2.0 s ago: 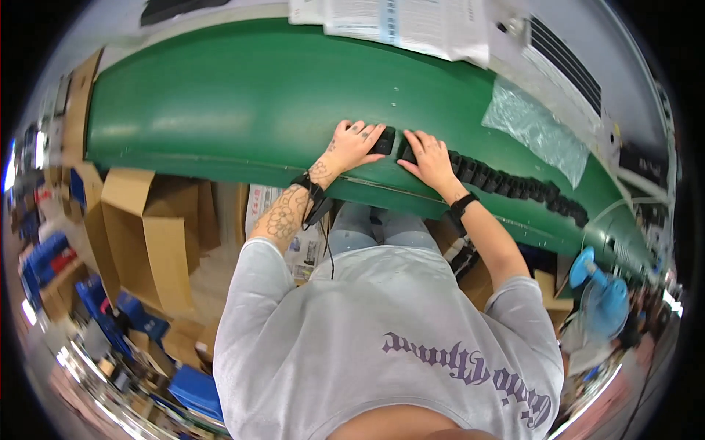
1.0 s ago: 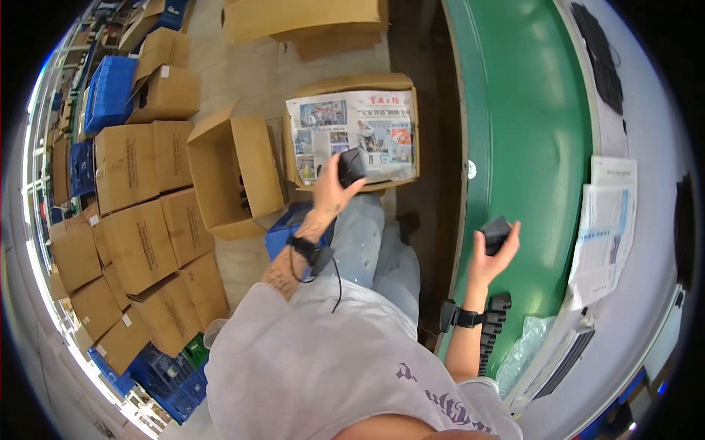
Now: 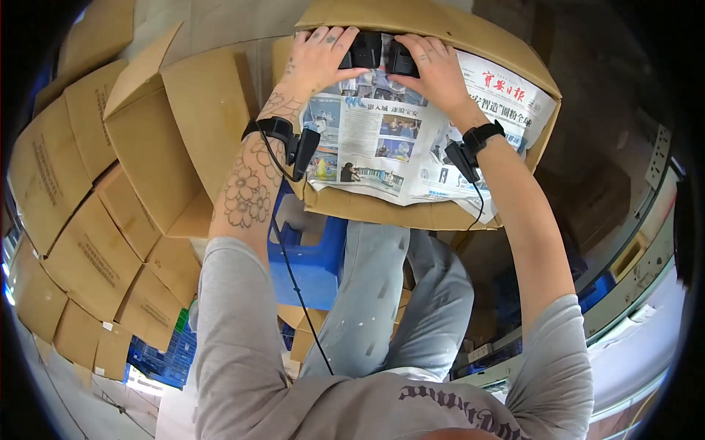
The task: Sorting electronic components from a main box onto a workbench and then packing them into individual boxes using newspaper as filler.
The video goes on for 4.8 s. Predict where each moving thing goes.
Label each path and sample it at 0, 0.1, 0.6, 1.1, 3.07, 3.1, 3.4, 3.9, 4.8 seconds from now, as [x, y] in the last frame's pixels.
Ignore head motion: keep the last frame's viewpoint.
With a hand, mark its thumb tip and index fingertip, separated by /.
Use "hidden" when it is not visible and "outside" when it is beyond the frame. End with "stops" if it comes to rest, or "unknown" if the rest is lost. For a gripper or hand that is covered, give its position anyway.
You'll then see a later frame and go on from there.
bunch of black plastic devices: [355, 49] [356, 52] [353, 49] [338, 50] [355, 53] stops
bunch of black plastic devices: hidden hidden hidden hidden hidden hidden hidden [528, 426] [524, 382]
left hand: [364, 67]/[355, 28] [363, 70]/[357, 29] [363, 70]/[354, 32] [346, 75]/[337, 52] [442, 398]/[445, 386] [438, 399]/[441, 387] unknown
right hand: [393, 73]/[398, 37] [394, 73]/[399, 39] [389, 75]/[392, 38] [396, 83]/[405, 47] outside outside [439, 425]/[441, 421] [450, 423]/[450, 409] [496, 361]/[519, 366]

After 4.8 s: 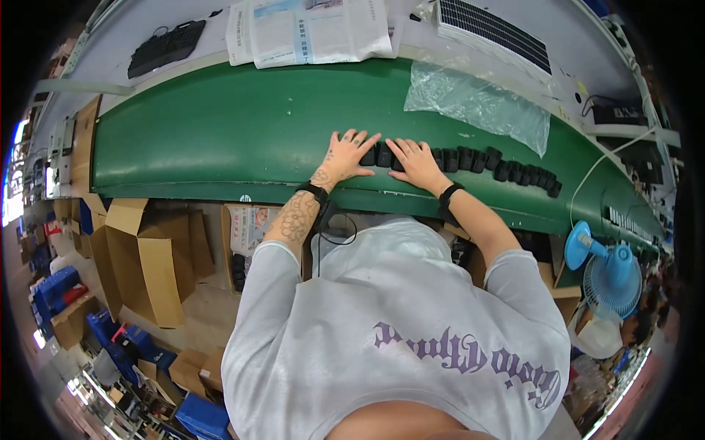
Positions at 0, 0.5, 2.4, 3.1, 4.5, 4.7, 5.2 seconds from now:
bunch of black plastic devices: [363, 155] [372, 153] [240, 240] stops
bunch of black plastic devices: [402, 158] [401, 153] [243, 222] [249, 212] [236, 219] stops
left hand: [372, 173]/[378, 134] [383, 166]/[381, 137] [249, 233]/[234, 235] [256, 253]/[249, 249] [285, 249]/[282, 238] [339, 202]/[335, 179] [429, 172]/[435, 138]
right hand: [392, 173]/[389, 139] [394, 167]/[387, 131] [250, 226]/[236, 226] [248, 210]/[250, 203] [407, 208]/[405, 201] [457, 193]/[464, 175] [463, 169]/[476, 135]

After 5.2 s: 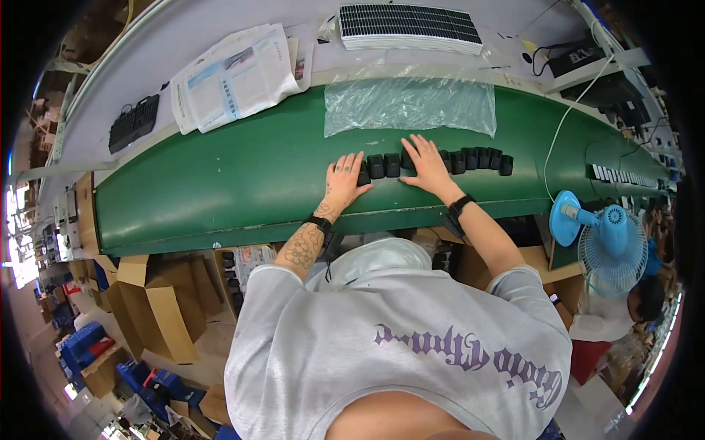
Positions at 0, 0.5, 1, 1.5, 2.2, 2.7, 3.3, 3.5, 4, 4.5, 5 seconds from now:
bunch of black plastic devices: [369, 168] [366, 169] [361, 164] [325, 147] [259, 332] [256, 310] [254, 316] [257, 320] [257, 320] [256, 315] [253, 310]
bunch of black plastic devices: [412, 161] [392, 167] [390, 178] [395, 172] [270, 273] [250, 296] [253, 299] [254, 303] [255, 302] [247, 300] [245, 299]
left hand: [370, 188]/[365, 154] [372, 182]/[368, 155] [370, 175]/[361, 149] [342, 146]/[311, 145] [267, 326]/[258, 331] [265, 305]/[253, 309] [262, 305]/[248, 309] [271, 316]/[257, 318] [271, 317]/[257, 320] [271, 317]/[257, 320] [268, 309]/[253, 311]
right hand: [405, 175]/[406, 138] [386, 177]/[378, 148] [387, 194]/[378, 166] [388, 183]/[386, 151] [279, 284]/[252, 271] [257, 297]/[242, 301] [260, 298]/[245, 303] [262, 301]/[248, 308] [263, 301]/[251, 304] [262, 302]/[246, 301] [278, 269]/[264, 263]

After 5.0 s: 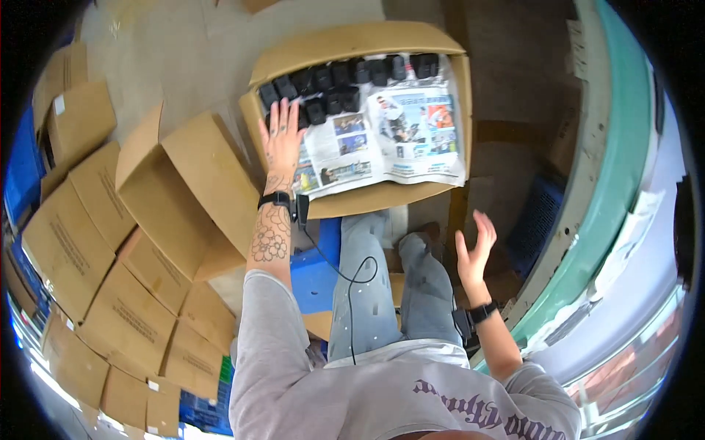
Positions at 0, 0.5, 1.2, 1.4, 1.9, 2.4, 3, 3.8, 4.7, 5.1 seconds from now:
bunch of black plastic devices: [511, 338] [511, 338] [511, 338] [511, 338] [511, 336] [509, 337] [516, 329] [523, 323] [529, 323] [552, 330]
bunch of black plastic devices: [504, 349] [504, 349] [504, 349] [504, 349] [500, 340] [502, 340] [506, 342] [499, 363] [495, 367] [522, 349]
left hand: [304, 131]/[295, 102] [327, 124]/[322, 98] [521, 322]/[535, 315] [509, 344]/[525, 342] [501, 336]/[520, 335] [502, 339]/[517, 335] [505, 339]/[520, 339] [516, 325]/[532, 321] [521, 327]/[537, 324] [544, 341]/[560, 319]
right hand: [460, 234]/[475, 214] [488, 333]/[500, 323] [489, 368]/[501, 372] [495, 361]/[509, 367] [496, 341]/[515, 339] [500, 338]/[519, 335] [508, 342]/[521, 341] [504, 366]/[508, 364] [496, 370]/[504, 368] [525, 352]/[533, 350]

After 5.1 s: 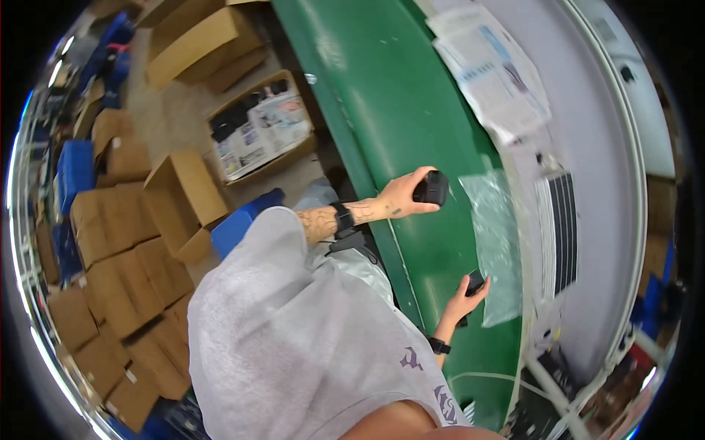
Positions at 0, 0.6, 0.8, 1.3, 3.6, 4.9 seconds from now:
bunch of black plastic devices: [431, 188] [253, 124] [258, 112] [262, 110] hidden hidden
bunch of black plastic devices: [475, 283] [275, 126] [277, 110] [281, 105] hidden hidden
pair of black plastic devices: [462, 320] hidden hidden hidden [467, 289] [218, 150]
left hand: [435, 210]/[433, 171] [264, 136]/[253, 119] [267, 120]/[258, 107] [273, 117]/[268, 103] [261, 203]/[263, 189] [236, 189]/[243, 190]
right hand: [468, 276]/[489, 276] [269, 137]/[279, 119] [272, 117]/[278, 102] [282, 116]/[273, 101] [456, 281]/[476, 275] [227, 157]/[218, 144]

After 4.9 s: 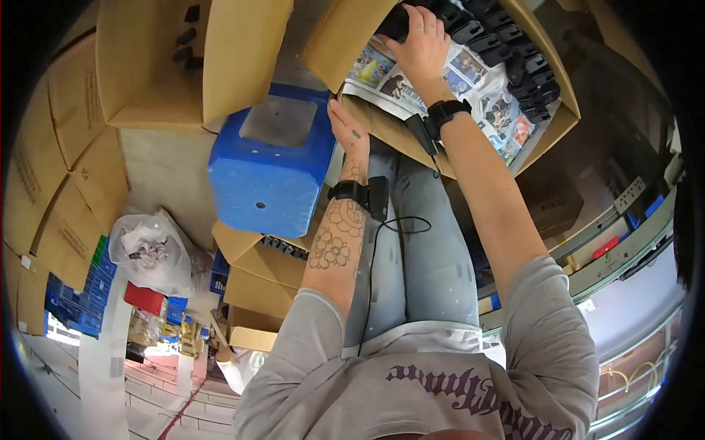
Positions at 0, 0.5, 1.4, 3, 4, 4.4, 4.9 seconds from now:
pair of black plastic devices: [397, 24] [401, 29] [414, 96] [380, 41] hidden hidden hidden
blue plastic stool: [270, 165] [270, 165] [272, 173] [294, 168] [270, 167] [279, 167] [279, 167]
open, nearly empty cardboard box: [187, 57] [187, 57] [187, 57] [187, 57] [187, 57] [176, 30] [49, 158]
left hand: [334, 103]/[333, 97] [332, 121]/[330, 113] [319, 161]/[309, 157] [273, 227]/[278, 218] [236, 207]/[225, 212] [169, 106]/[176, 109] [145, 246]/[142, 235]
right hand: [382, 38]/[405, 6] [389, 44]/[428, 13] [428, 90]/[402, 85] [377, 44]/[394, 40] [466, 130]/[463, 123] [474, 153]/[468, 142] [537, 195]/[531, 183]

